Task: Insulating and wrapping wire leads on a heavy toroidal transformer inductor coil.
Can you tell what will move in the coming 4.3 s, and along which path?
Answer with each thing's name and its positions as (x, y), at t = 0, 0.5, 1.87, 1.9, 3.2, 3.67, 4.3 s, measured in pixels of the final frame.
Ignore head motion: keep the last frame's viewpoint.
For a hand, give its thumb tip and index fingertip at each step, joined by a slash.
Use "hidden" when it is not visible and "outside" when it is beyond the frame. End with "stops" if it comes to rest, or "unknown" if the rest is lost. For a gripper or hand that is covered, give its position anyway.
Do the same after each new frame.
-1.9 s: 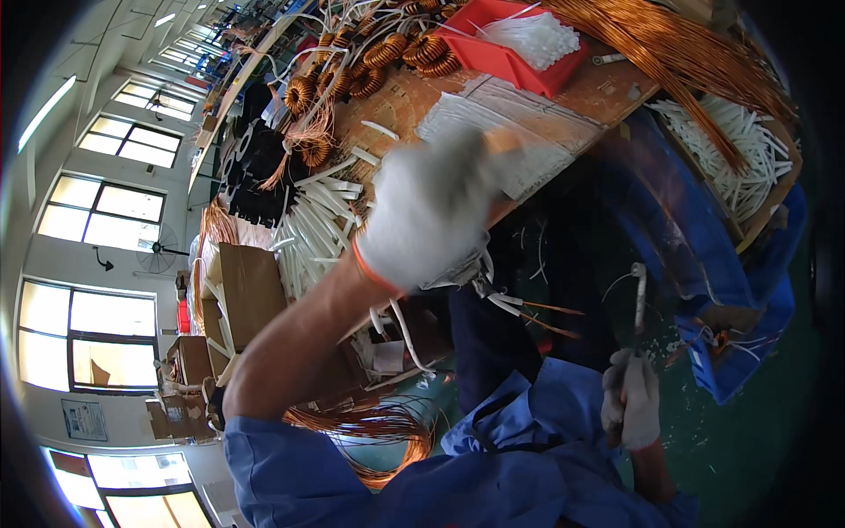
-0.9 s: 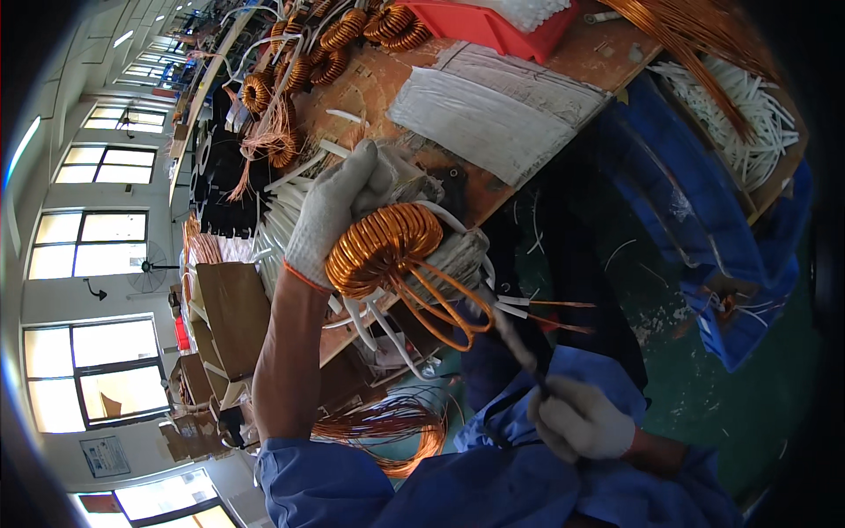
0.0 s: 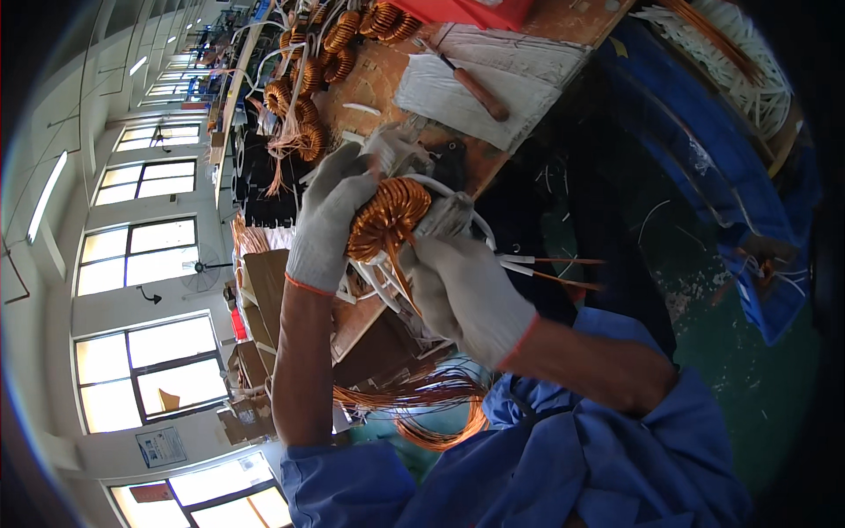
left hand: (359, 180)/(360, 150) (557, 337)/(581, 316) (658, 331)/(665, 326) (658, 325)/(669, 317) (660, 311)/(668, 302) (657, 310)/(666, 301) (650, 319)/(680, 300)
right hand: (424, 250)/(416, 274) (613, 342)/(605, 384) (766, 155)/(761, 140) (770, 168)/(765, 151) (735, 339)/(744, 318) (731, 340)/(740, 318) (728, 185)/(717, 163)

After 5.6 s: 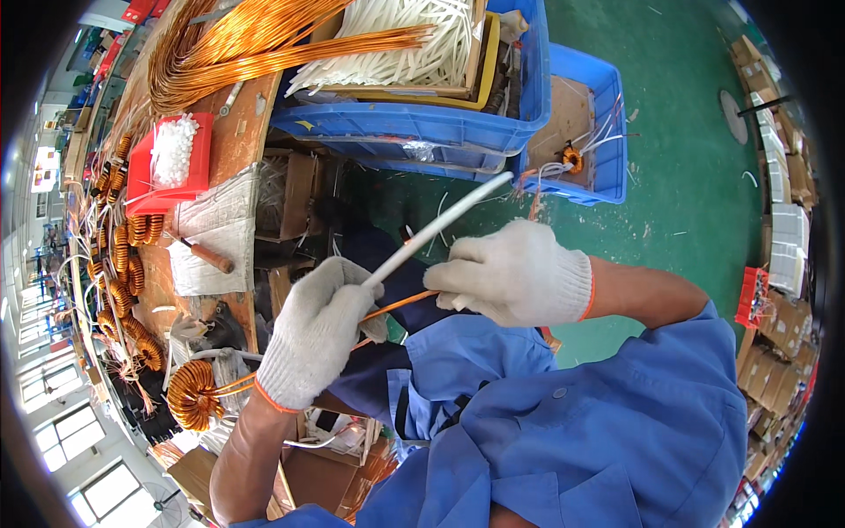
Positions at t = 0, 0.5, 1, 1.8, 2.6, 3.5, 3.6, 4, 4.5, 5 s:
toroidal copper coil with sleeved leads: (194, 395) (194, 395) (194, 395) (194, 395) (194, 395) (194, 395) (194, 395) (194, 395) (185, 376) (185, 376)
white insulating sleeve: (438, 226) (480, 214) (496, 199) (488, 199) hidden hidden hidden (170, 272) (203, 288) (201, 307)
white insulating sleeve: (440, 293) (452, 296) (495, 273) (544, 212) (418, 300) (235, 378) (221, 378) (209, 371) (218, 351) (235, 302)
left hand: (365, 290)/(376, 299) (444, 301)/(430, 321) (438, 298)/(425, 321) (413, 311)/(408, 318) (311, 356)/(320, 334) (184, 356)/(198, 368) (184, 356)/(197, 363) (211, 379)/(187, 354) (212, 371)/(177, 346) (212, 370)/(195, 353)
right hand: (456, 301)/(451, 280) (466, 306)/(456, 293) (497, 290)/(487, 261) (454, 316)/(437, 283) (422, 317)/(420, 300) (241, 383)/(244, 371) (228, 381)/(228, 367) (195, 354)/(172, 350) (261, 338)/(269, 334) (214, 261)/(201, 253)

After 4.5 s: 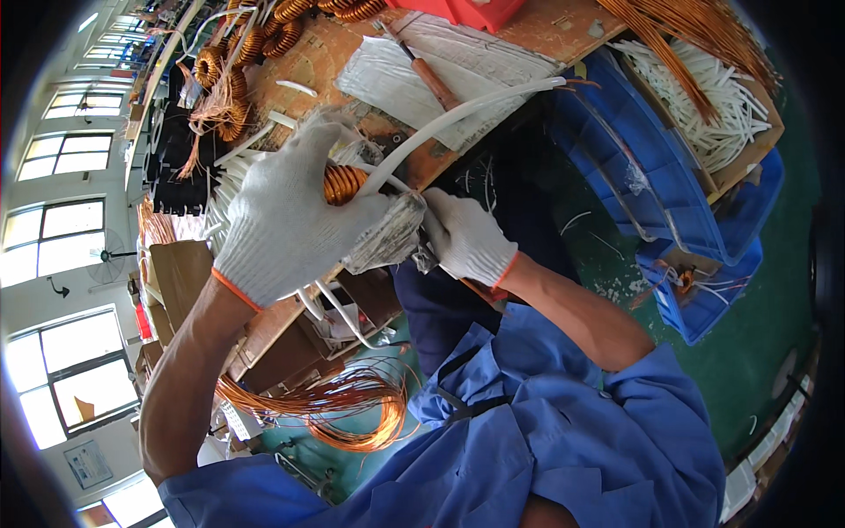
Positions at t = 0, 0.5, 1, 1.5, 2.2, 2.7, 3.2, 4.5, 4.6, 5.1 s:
toroidal copper coil with sleeved leads: (343, 183) (344, 184) (338, 192) (344, 185) (349, 190) (346, 189) (340, 190) (343, 181) (345, 184) (318, 224)
white insulating sleeve: (456, 112) (428, 127) (424, 125) (438, 102) (389, 51) (395, 68) (393, 68) (399, 61) (400, 55) (348, 68)
white insulating sleeve: (400, 186) (482, 160) (451, 156) (454, 115) (414, 40) (404, 58) (401, 68) (406, 62) (408, 55) (353, 60)
white zip tie: hidden hidden hidden hidden hidden (526, 4) (439, 210) (310, 216) (312, 237) (386, 189)
left hand: (374, 202)/(338, 137) (379, 203)/(357, 163) (377, 201)/(358, 169) (379, 192)/(360, 176) (377, 203)/(364, 178) (376, 204)/(361, 173) (373, 207)/(349, 172) (375, 201)/(369, 126) (368, 195)/(385, 101) (377, 170)/(378, 158)
right hand: (422, 206)/(428, 208) (498, 103)/(493, 82) (503, 129)/(503, 117) (497, 198)/(503, 196) outside (577, 40)/(570, 48) (489, 238)/(484, 238) (405, 131)/(389, 137) (386, 135)/(379, 138) (393, 206)/(396, 189)

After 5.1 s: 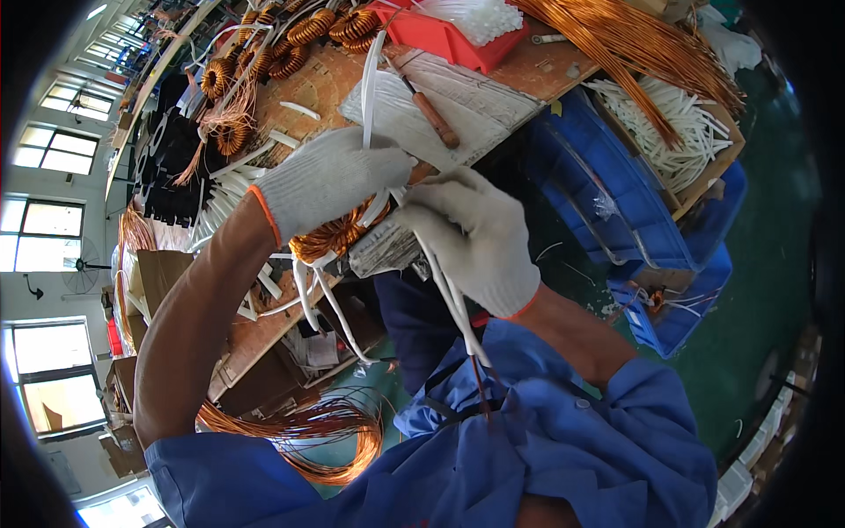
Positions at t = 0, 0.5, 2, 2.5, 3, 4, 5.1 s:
toroidal copper coil with sleeved leads: (330, 235) (330, 235) (330, 235) (330, 235) (329, 231) (326, 222) (698, 304)
white insulating sleeve: (368, 92) (368, 86) (363, 85) (359, 63) (347, 87) hidden hidden
white insulating sleeve: (374, 86) (376, 79) (371, 86) (369, 65) (356, 85) hidden hidden
white zip tie: (397, 198) (384, 144) (419, 160) (412, 171) (394, 176) hidden hidden
left hand: (387, 183)/(385, 175) (401, 169)/(382, 176) (399, 123)/(393, 154) (405, 121)/(386, 142) (394, 209)/(367, 167) (354, 124)/(347, 127) (301, 177)/(290, 169)
right hand: (406, 211)/(408, 197) (418, 134)/(408, 121) (431, 218)/(427, 195) (450, 235)/(434, 292) (422, 123)/(405, 151) (381, 278)/(386, 258) (668, 310)/(676, 317)

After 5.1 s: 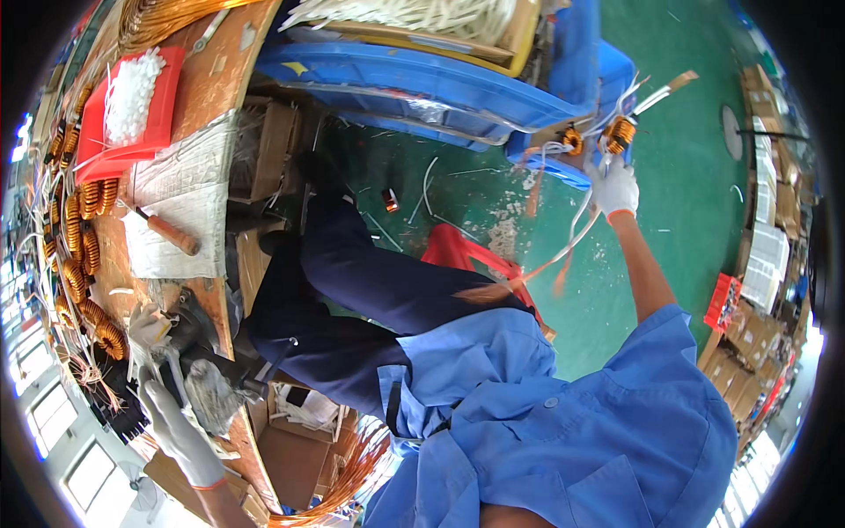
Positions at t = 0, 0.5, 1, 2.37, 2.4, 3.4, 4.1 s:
toroidal copper coil with black brackets: hidden hidden hidden (190, 374) (201, 382) (192, 331) (168, 392)
metal vise handle: hidden hidden hidden hidden hidden (251, 451) (285, 326)
left hand: (144, 387)/(142, 369) (166, 351)/(149, 343) (156, 395)/(163, 383) (152, 461)/(141, 429) (168, 478)/(153, 443) (182, 398)/(163, 380) outside/(214, 525)
right hand: (587, 162)/(602, 161) (395, 218)/(394, 204) (431, 182)/(428, 167) (182, 458)/(179, 426) (187, 465)/(185, 433) (297, 458)/(268, 454) (296, 325)/(282, 310)

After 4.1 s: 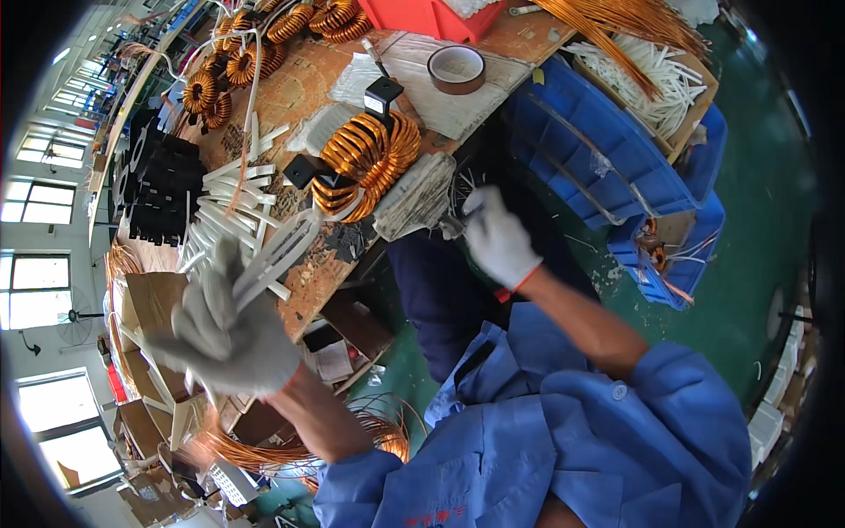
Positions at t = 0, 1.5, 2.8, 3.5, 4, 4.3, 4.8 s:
long copper wire strands: hidden hidden (732, 120) (728, 180) (649, 194) (527, 187) (487, 260)
white insulating sleeve: hidden hidden (547, 240) (678, 172) (607, 131) (570, 200) (388, 288)
metal vise handle: (462, 222) (428, 260) stops
left hand: (154, 348)/(221, 352) (150, 327)/(159, 274) (608, 262)/(581, 253) (672, 57)/(695, 97) (625, 73)/(628, 92) (594, 197)/(594, 189) (354, 214)/(372, 190)
right hand: (468, 228)/(464, 210) (557, 6)/(559, 9) (745, 146)/(725, 141) (715, 278)/(708, 269) (622, 343)/(638, 326) (566, 261)/(577, 242) (528, 286)/(519, 273)

